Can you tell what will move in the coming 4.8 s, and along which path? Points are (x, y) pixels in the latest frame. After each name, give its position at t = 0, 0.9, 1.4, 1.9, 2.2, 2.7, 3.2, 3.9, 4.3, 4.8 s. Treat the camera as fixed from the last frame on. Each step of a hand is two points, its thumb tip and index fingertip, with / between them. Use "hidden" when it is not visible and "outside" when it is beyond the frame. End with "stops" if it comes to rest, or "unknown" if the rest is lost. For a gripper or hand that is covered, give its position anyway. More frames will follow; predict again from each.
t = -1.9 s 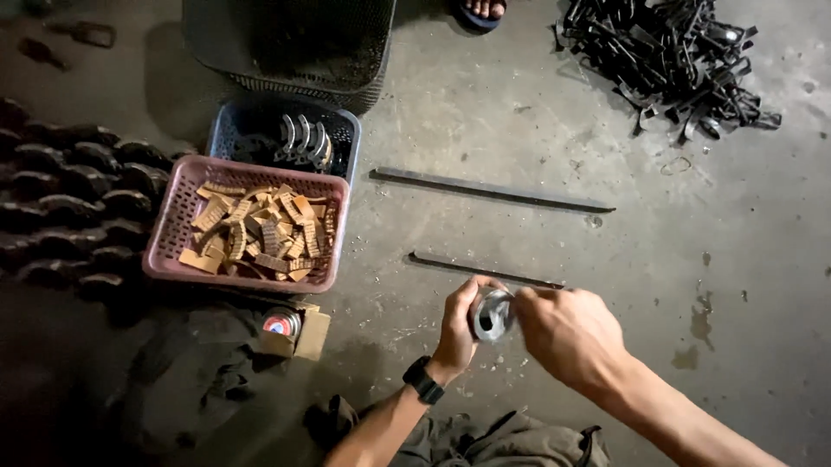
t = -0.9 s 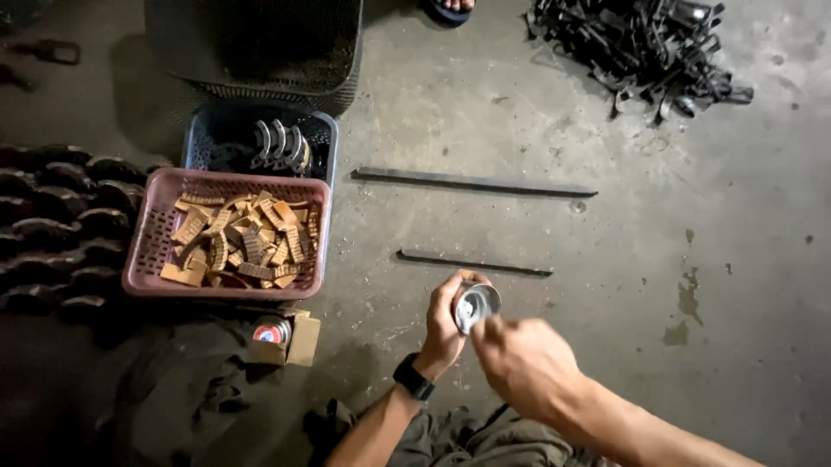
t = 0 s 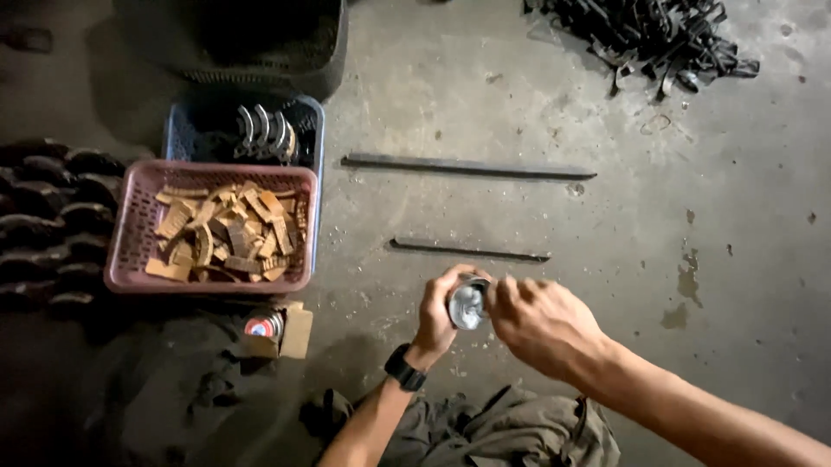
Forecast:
thin dark stirring stick: (483, 298) (493, 293) (473, 311) (483, 285) (471, 301) (477, 281) (467, 323) (479, 296) (477, 318) (484, 322)
left hand: (442, 272)/(476, 275) (447, 279)/(472, 271) (443, 271)/(472, 273) (436, 279)/(460, 269) (436, 264)/(467, 272) (435, 272)/(461, 266) (429, 279)/(462, 274) (438, 279)/(473, 284) stops
right hand: (506, 316)/(500, 290) (507, 309)/(510, 308) (485, 327)/(496, 315) (488, 294)/(494, 307) (493, 309)/(498, 291) (485, 285)/(497, 301) (477, 325)/(480, 329) (488, 308)/(498, 310) (485, 327)/(498, 333) (489, 334)/(501, 338)

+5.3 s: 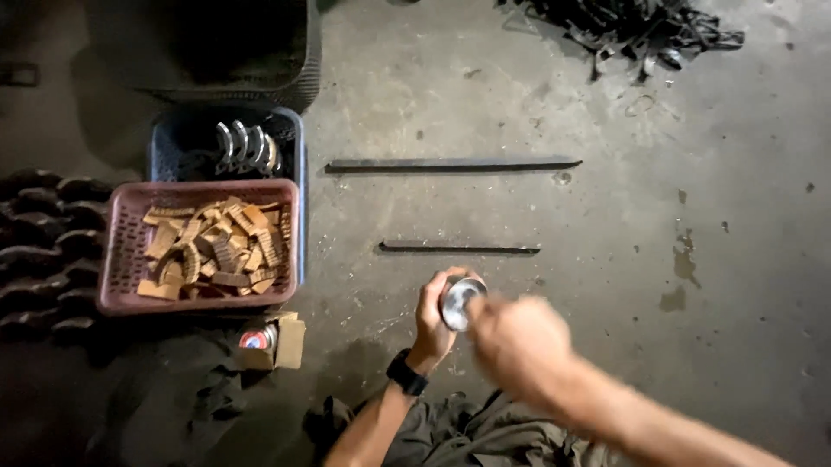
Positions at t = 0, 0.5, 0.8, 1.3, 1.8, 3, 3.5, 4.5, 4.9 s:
thin dark stirring stick: (470, 306) (469, 309) (463, 319) (472, 321) (482, 285) (469, 320) (497, 296) (473, 294) (488, 308)
right hand: (480, 322)/(487, 326) (492, 327)/(494, 327) (489, 324)/(493, 332) (489, 335)/(493, 328) (499, 304)/(498, 306) (477, 321)/(484, 337) (513, 313)/(513, 303) (480, 313)/(496, 318) (499, 318)/(501, 325)

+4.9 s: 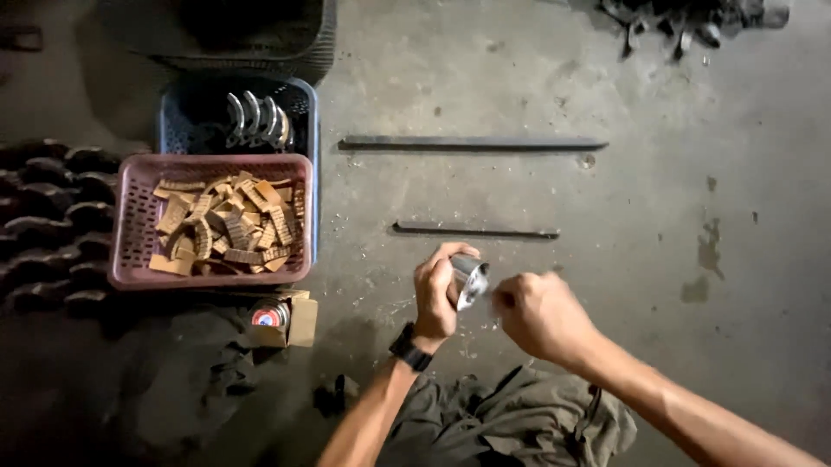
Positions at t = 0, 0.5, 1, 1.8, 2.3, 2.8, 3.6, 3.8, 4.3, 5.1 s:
small metal cup of grey paste: (467, 280) (462, 303) (457, 286) (469, 322) (468, 291) (470, 312) (461, 297) (462, 293) (466, 294) (482, 321)
thin dark stirring stick: (490, 293) (486, 291) (483, 288) (488, 282) (491, 278) (485, 303) (471, 318) (484, 308) (483, 305) (565, 338)
left hand: (441, 265)/(469, 258) (445, 268)/(480, 272) (433, 277)/(461, 263) (449, 267)/(495, 300) (448, 268)/(477, 280) (447, 279)/(479, 281) (434, 271)/(468, 271) (436, 271)/(469, 271) (441, 271)/(466, 276) (447, 281)/(501, 297)
right hand: (500, 304)/(502, 310) (491, 307)/(499, 288) (498, 285)/(492, 290) (503, 324)/(520, 307) (495, 306)/(509, 310) (495, 328)/(508, 316) (483, 315)/(494, 324) (488, 318)/(497, 328) (493, 320)/(506, 328) (484, 349)/(478, 290)

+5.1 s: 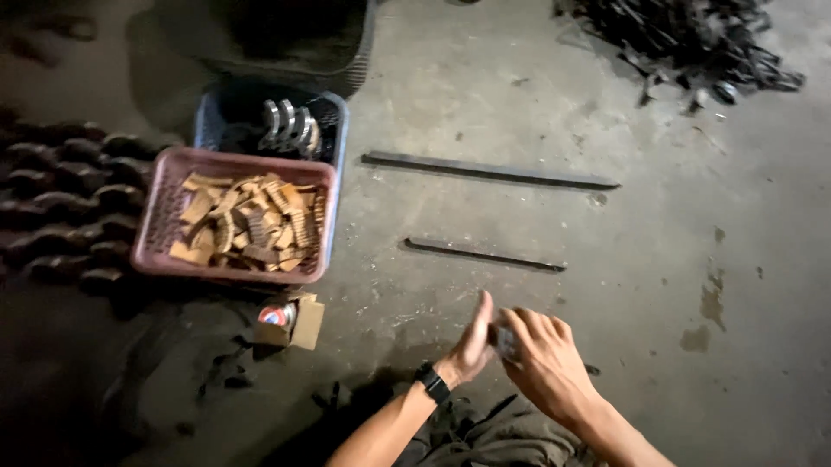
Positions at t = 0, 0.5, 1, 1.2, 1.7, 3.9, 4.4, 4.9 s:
small metal cup of grey paste: (505, 340) (549, 380) (554, 371) (555, 368) (561, 357) stops
pink plastic basket: (235, 215) (235, 215) (244, 230) (250, 227) (317, 277) hidden hidden (474, 246)
pile of tan curved brake linings: (249, 222) (249, 222) (254, 234) (259, 231) (323, 274) (305, 309) stops
dark crumpled cloth: (182, 363) (182, 363) (182, 363) (182, 363) (182, 363) outside outside outside
small cardboard box with two tins: hidden hidden hidden hidden hidden (163, 357) (163, 357) (205, 334)
left hand: (476, 295)/(526, 319) (263, 362)/(268, 358) (292, 374)/(296, 365) (294, 347)/(289, 334) (301, 338)/(312, 331) outside (165, 384)/(106, 314) (200, 331)/(189, 298)
right hand: (504, 368)/(506, 308) (537, 354)/(553, 311) (294, 246)/(317, 252) (313, 247)/(325, 244) (436, 316)/(436, 323) unknown

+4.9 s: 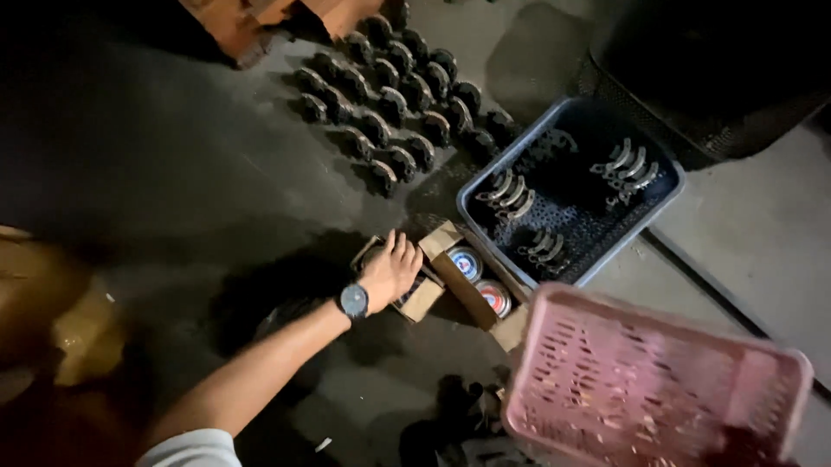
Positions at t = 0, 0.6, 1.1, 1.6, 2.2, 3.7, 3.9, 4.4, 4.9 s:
pink plastic basket: (656, 383) (465, 355) (392, 301) (373, 285) stops
pile of tan curved brake linings: (600, 387) (600, 387) (600, 387) (600, 387) (580, 403) (578, 426) (571, 405) stops
small cardboard box with two tins: (403, 279) (290, 278) (246, 321) (369, 265) (373, 253) stops
long metal bar: (727, 301) (727, 301) (727, 301) (727, 301) (727, 301) (727, 301) (727, 301) (727, 301) (745, 320)
left hand: (402, 274)/(417, 244) (257, 313)/(258, 259) (243, 358)/(195, 314) (351, 264)/(368, 253) (295, 354)/(244, 315) unknown
right hand: (800, 426)/(799, 398) (550, 412)/(551, 393) (402, 365)/(419, 348) (485, 393)/(469, 386) (515, 428)/(507, 401) (536, 448)/(532, 429) outside outside outside

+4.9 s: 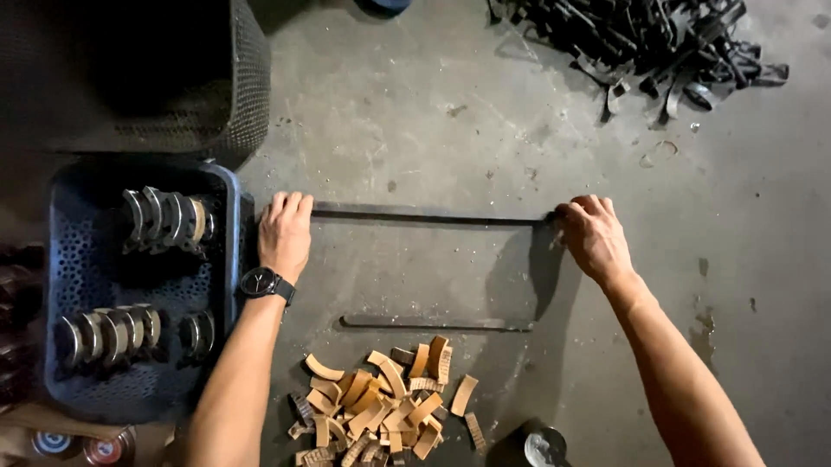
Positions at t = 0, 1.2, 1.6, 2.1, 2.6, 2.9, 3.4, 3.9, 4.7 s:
small metal cup of grey paste: (544, 448) (544, 448) (544, 448) (544, 448) (544, 448) (544, 448) (536, 435) (472, 364) (465, 367)
thin dark stirring stick: outside outside outside outside outside hidden hidden hidden (484, 390)
pile of tan curved brake linings: (383, 405) (383, 405) (386, 399) (382, 392) (379, 392) (378, 394) (363, 399) (361, 393) (357, 425)
short metal bar: (436, 323) (425, 293) (432, 303) stops
left hand: (303, 217)/(308, 205) (346, 300)/(349, 285) (321, 452)/(279, 427) outside/(296, 452) (337, 447)/(319, 422) (459, 413)/(455, 364) (434, 412)/(422, 386) (448, 438)/(451, 410) (468, 388)/(454, 325)
right hand: (567, 232)/(560, 210) (516, 306)/(508, 280) (426, 448)/(387, 428) outside outside/(406, 440) outside/(571, 432) (530, 458)/(537, 405) (481, 387)/(482, 334) (493, 402)/(494, 397)

